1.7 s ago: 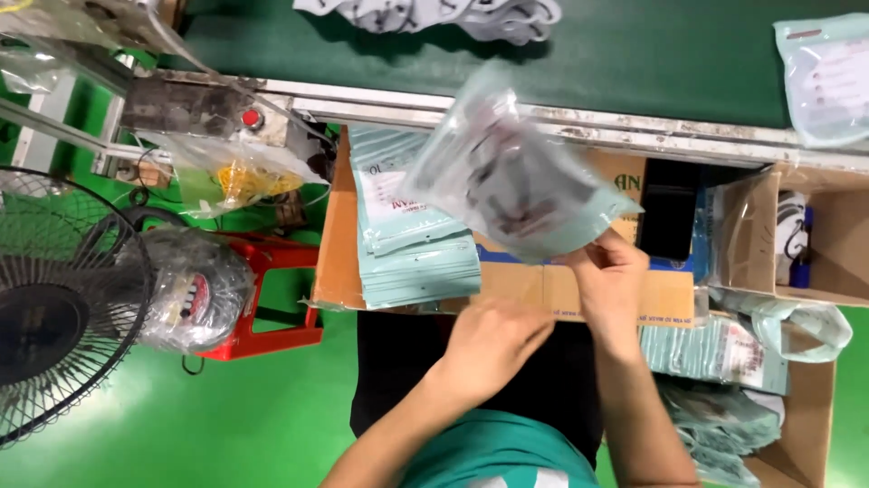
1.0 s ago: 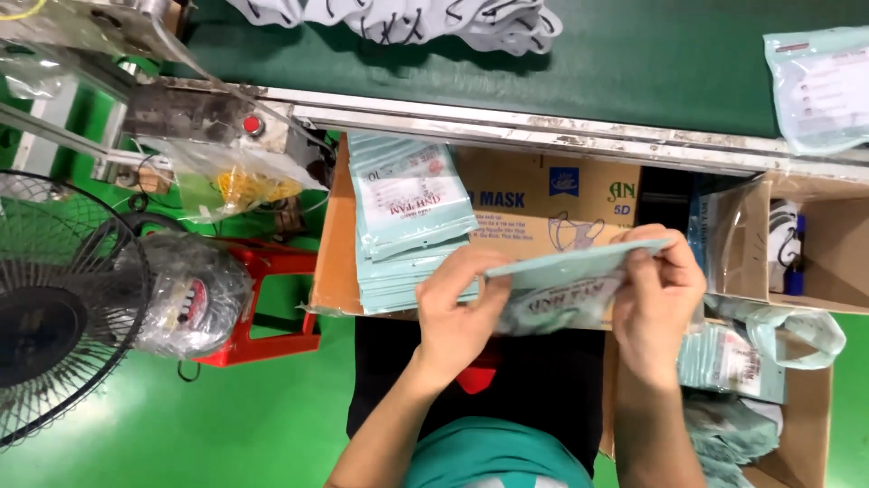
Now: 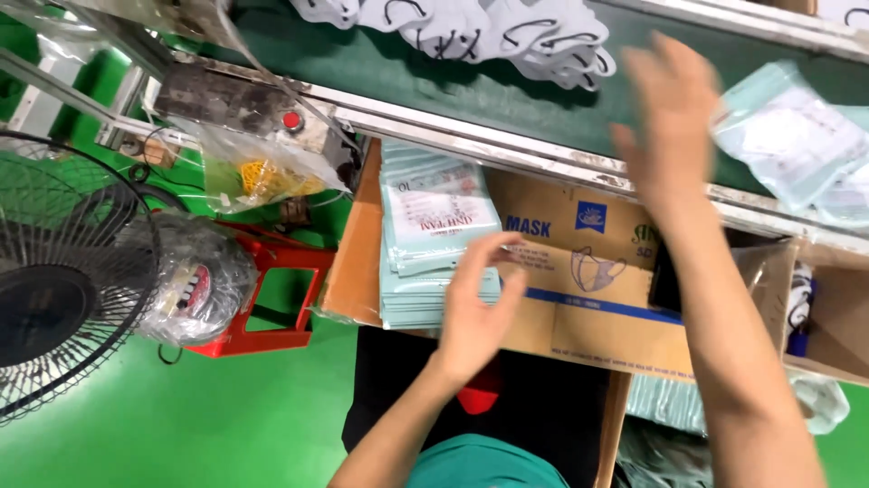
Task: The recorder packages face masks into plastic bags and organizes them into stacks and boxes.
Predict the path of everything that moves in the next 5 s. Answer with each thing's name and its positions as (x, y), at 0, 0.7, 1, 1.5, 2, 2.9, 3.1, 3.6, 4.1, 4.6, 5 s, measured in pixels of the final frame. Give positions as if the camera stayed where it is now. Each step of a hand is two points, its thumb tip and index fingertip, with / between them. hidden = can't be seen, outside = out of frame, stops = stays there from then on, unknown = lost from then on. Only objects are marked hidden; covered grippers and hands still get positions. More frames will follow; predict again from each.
bunch of grey face masks: (523, 34) (611, 217) (605, 288) (613, 298) (622, 251) (513, 284) (555, 263) (537, 249) (619, 315) (642, 366) (623, 361)
mint printed plastic pouch: (437, 214) (437, 214) (437, 214) (437, 214) (437, 214) (474, 221) (526, 202) (477, 190) (602, 303) (613, 346) (607, 337)
left hand: (521, 275)/(515, 235) (560, 230)/(561, 199) (597, 320)/(576, 234) (584, 305)/(588, 242) (500, 281)/(510, 259) (489, 257)/(487, 250) (535, 297)/(530, 283) (517, 268)/(499, 250) (601, 332)/(612, 300) (554, 307)/(559, 295) (568, 310)/(564, 310)
right hand: (624, 127)/(626, 68) (633, 249)/(676, 191) (582, 309)/(632, 239) (583, 304)/(650, 245) (638, 261)/(631, 250) (522, 266)/(535, 256) (573, 269)/(581, 258) (561, 295)/(552, 276) (608, 319)/(624, 298) (670, 307)/(675, 300) (642, 308)/(647, 316)

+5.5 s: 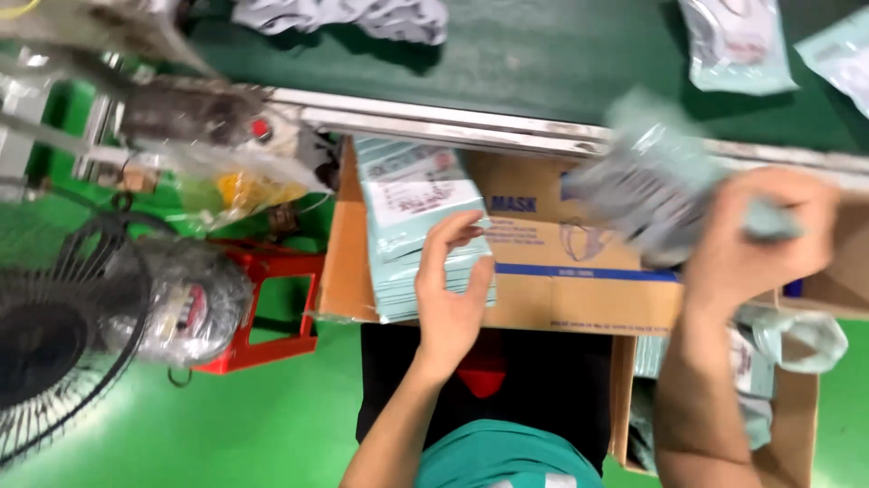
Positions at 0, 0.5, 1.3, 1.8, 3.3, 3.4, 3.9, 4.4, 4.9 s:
mint printed plastic pouch: (659, 186) (660, 84) stops
bunch of grey face masks: (380, 16) outside (594, 256) (586, 263) (507, 255) (524, 238) (528, 240) (533, 241) (495, 242)
mint printed plastic pouch: (418, 197) (418, 197) (418, 197) (418, 197) (464, 192) (492, 196) (520, 178) (501, 187) (510, 236)
left hand: (487, 262)/(477, 222) (447, 263)/(439, 227) (572, 289)/(552, 215) (568, 281)/(549, 212) (469, 238)/(468, 226) (499, 258)/(503, 248) (499, 257)/(478, 219) (520, 266)/(502, 240) (562, 349)/(564, 327)
right hand: (700, 186)/(711, 183) (381, 6)/outside (576, 281)/(624, 207) (564, 285)/(622, 217) (514, 243)/(527, 231) (531, 241)/(544, 228) (550, 242)/(564, 227) (567, 252)/(572, 224) (565, 268)/(564, 265)

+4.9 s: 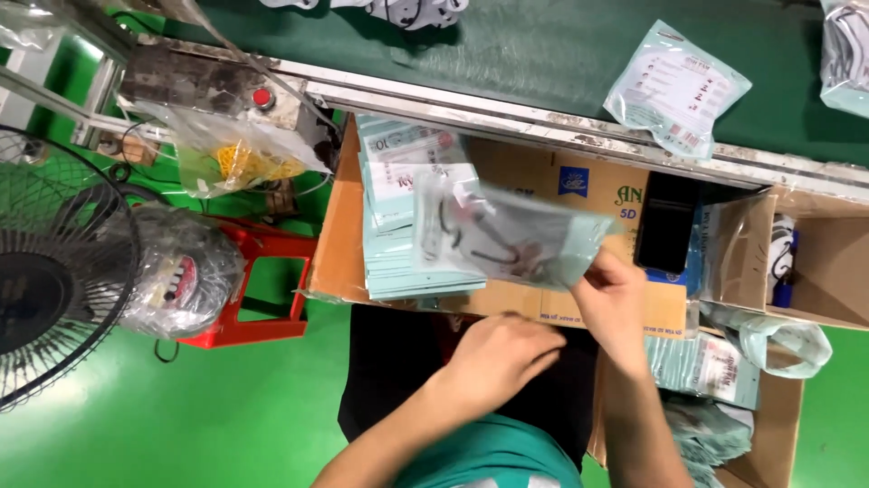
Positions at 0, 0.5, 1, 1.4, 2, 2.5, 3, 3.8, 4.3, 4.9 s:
bunch of grey face masks: (496, 233) (531, 278) (530, 315) (596, 225) hidden hidden hidden hidden hidden hidden
mint printed plastic pouch: (509, 233) (538, 270) (535, 292) (584, 210) (783, 88) stops
bunch of grey face masks: (410, 11) (410, 11) (410, 11) (410, 11) outside (577, 249) (609, 275) (482, 228) (482, 276) (522, 259)
mint printed plastic pouch: (405, 179) (405, 179) (405, 179) (405, 179) (405, 179) (405, 179) (405, 179) (417, 174) (456, 201) (497, 208)
left hand: (553, 339)/(557, 319) (492, 272)/(493, 254) (503, 276)/(505, 266) (493, 253)/(480, 215) (434, 240)/(419, 195) (553, 265)/(545, 205) (566, 284)/(557, 217) (432, 212)/(440, 204) (468, 229)/(468, 220) (512, 256)/(498, 234)
right hand: (563, 264)/(562, 261) (604, 258)/(619, 240) (586, 263)/(593, 269) (636, 209)/(650, 201) (421, 13)/outside (575, 270)/(630, 197) (567, 289)/(628, 228) (525, 206)/(518, 196) (509, 239)/(519, 229) (552, 251)/(558, 229)

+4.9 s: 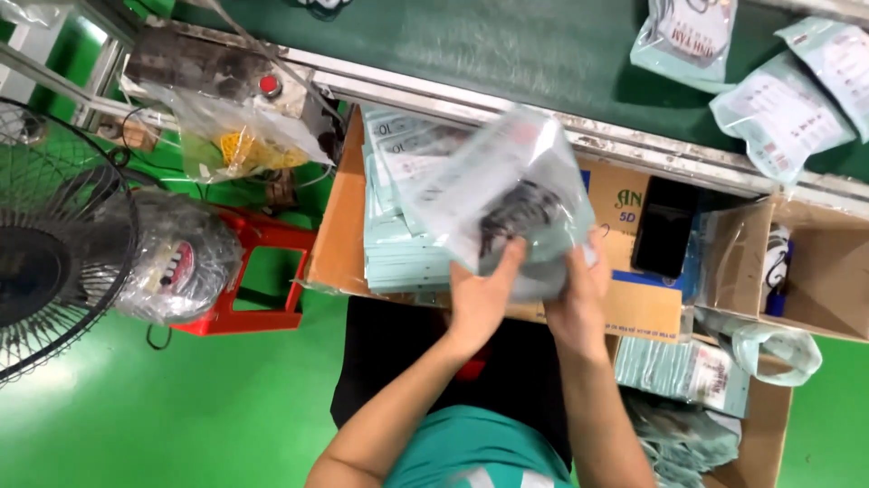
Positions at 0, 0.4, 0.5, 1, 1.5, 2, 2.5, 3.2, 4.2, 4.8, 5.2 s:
bunch of grey face masks: (527, 237) (541, 182) (513, 208) (559, 277) (540, 318) (516, 326) hidden hidden hidden hidden hidden
mint printed plastic pouch: (500, 197) (530, 178) (530, 209) (567, 273) (565, 302) (555, 307) (727, 142) hidden hidden hidden hidden
stack of empty mint pouches: (407, 210) (407, 210) (407, 210) (407, 210) (407, 210) (407, 210) (417, 220) (434, 214) (427, 207) (422, 222) (422, 222)
bunch of grey face masks: hidden hidden hidden hidden hidden hidden hidden hidden (376, 13) (376, 13) outside
left hand: (514, 245)/(500, 224) (562, 303)/(557, 305) (565, 339)/(563, 332) (518, 274)/(521, 264) (515, 283)/(520, 270) (529, 299)/(525, 285) (393, 208)/(375, 182) (362, 193)/(364, 170) (367, 170)/(360, 166) (322, 227)/(297, 206) (370, 234)/(343, 191)
right hand: (553, 241)/(559, 220) (578, 255)/(567, 250) (585, 260)/(581, 249) (632, 274)/(640, 256) (648, 260)/(644, 272) (602, 281)/(603, 289) (716, 134)/(727, 130) (499, 161)/(496, 163) (472, 171)/(457, 174) (455, 127)/(444, 77) outside

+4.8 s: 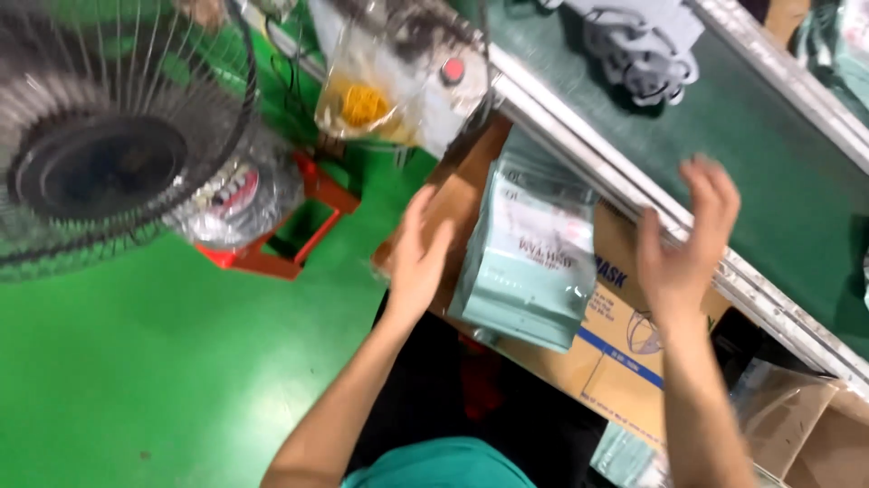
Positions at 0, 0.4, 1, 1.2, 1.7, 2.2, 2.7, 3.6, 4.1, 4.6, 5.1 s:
bunch of grey face masks: (641, 47) outside (742, 416) (692, 408) (691, 408) (677, 374) (648, 358) (652, 358) (665, 319) (804, 470) outside
mint printed plastic pouch: (538, 244) (538, 244) (538, 244) (538, 244) (538, 244) (538, 244) (548, 240) (563, 253) (558, 263) (585, 349) (554, 383)
left hand: (451, 225)/(432, 188) (547, 286)/(549, 231) (678, 394)/(715, 347) (639, 402)/(680, 344) (652, 417)/(684, 340) (638, 391)/(671, 366) (558, 308)/(564, 305) (600, 354)/(581, 327) (611, 415)/(602, 404) (716, 427)/(735, 421) (689, 429)/(699, 431)
right hand: (646, 208)/(679, 163) (649, 39)/(652, 21) (690, 423)/(794, 392) (657, 411)/(755, 383) (643, 405)/(728, 378) (682, 384)/(693, 372) (669, 363)/(671, 350) (665, 377)/(692, 361) (673, 391)/(669, 371) (778, 468)/(825, 465) (770, 450)/(772, 458)

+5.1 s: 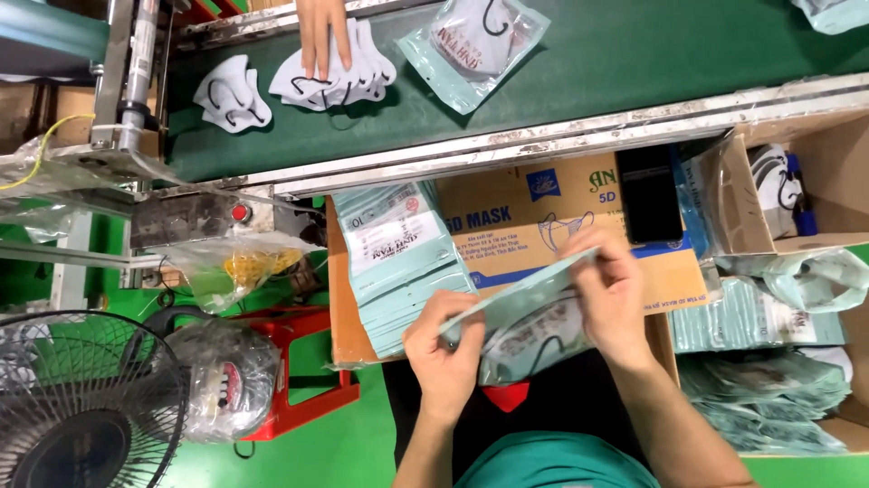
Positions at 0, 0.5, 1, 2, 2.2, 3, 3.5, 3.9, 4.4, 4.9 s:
stack of empty mint pouches: (401, 264) (401, 264) (409, 273) (411, 266) (405, 267) (411, 253) (384, 260) stops
mint printed plastic pouch: (527, 319) (521, 319) (661, 56) stops
bunch of grey face masks: (231, 95) (231, 95) (231, 95) (231, 95) (231, 95) (231, 95) (231, 95) (231, 95) (231, 95) (319, 101)
left hand: (476, 312)/(476, 310) (487, 315)/(488, 304) (334, 270)/(325, 255) (347, 241)/(344, 230) (337, 246)/(339, 231) (323, 304)/(339, 282) (343, 310)/(345, 298) (339, 309)/(340, 302) (324, 324)/(322, 313) (311, 279)/(262, 254)
right hand: (566, 261)/(569, 266) (529, 301)/(532, 300) (488, 213)/(483, 182) (435, 213)/(436, 222) (433, 210)/(443, 200) (453, 202)/(452, 189) (474, 211)/(452, 205) (451, 220)/(434, 213) (347, 175)/(286, 137) (343, 115)/(320, 114)

